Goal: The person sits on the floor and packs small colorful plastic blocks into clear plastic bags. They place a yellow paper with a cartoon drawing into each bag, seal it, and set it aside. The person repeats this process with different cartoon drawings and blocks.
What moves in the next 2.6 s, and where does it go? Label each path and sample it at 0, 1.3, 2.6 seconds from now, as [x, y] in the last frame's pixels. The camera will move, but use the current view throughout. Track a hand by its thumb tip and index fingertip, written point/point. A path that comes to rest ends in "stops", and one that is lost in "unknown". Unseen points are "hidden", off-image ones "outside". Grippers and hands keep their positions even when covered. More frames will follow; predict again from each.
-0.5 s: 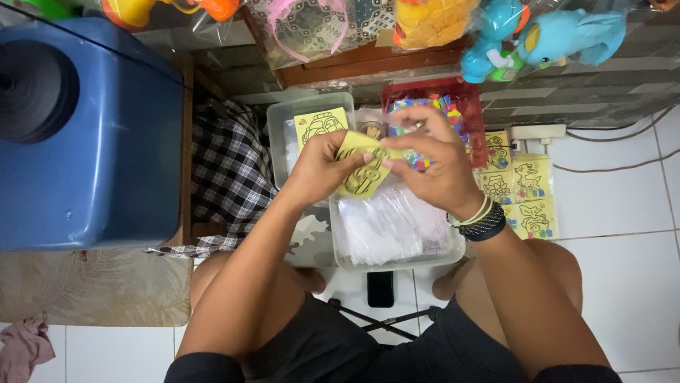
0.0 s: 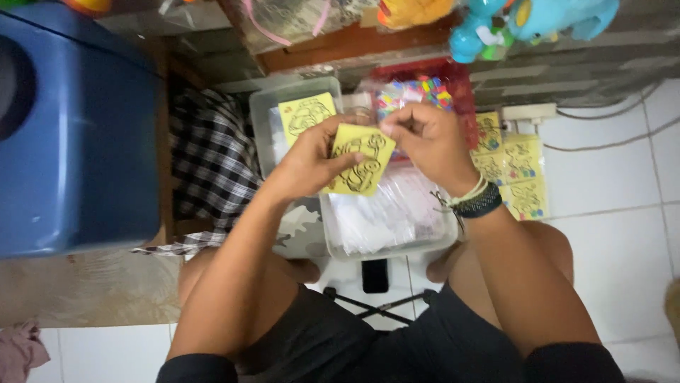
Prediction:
yellow paper with car drawing: [359, 160] [317, 124] [359, 146]
clear plastic zip bag: [374, 112] [326, 68] [401, 119]
left hand: [367, 154]/[370, 123] [317, 121]/[317, 108] [351, 144]/[350, 139]
right hand: [382, 130]/[382, 121] [432, 119]/[427, 113] [433, 95]/[434, 92]

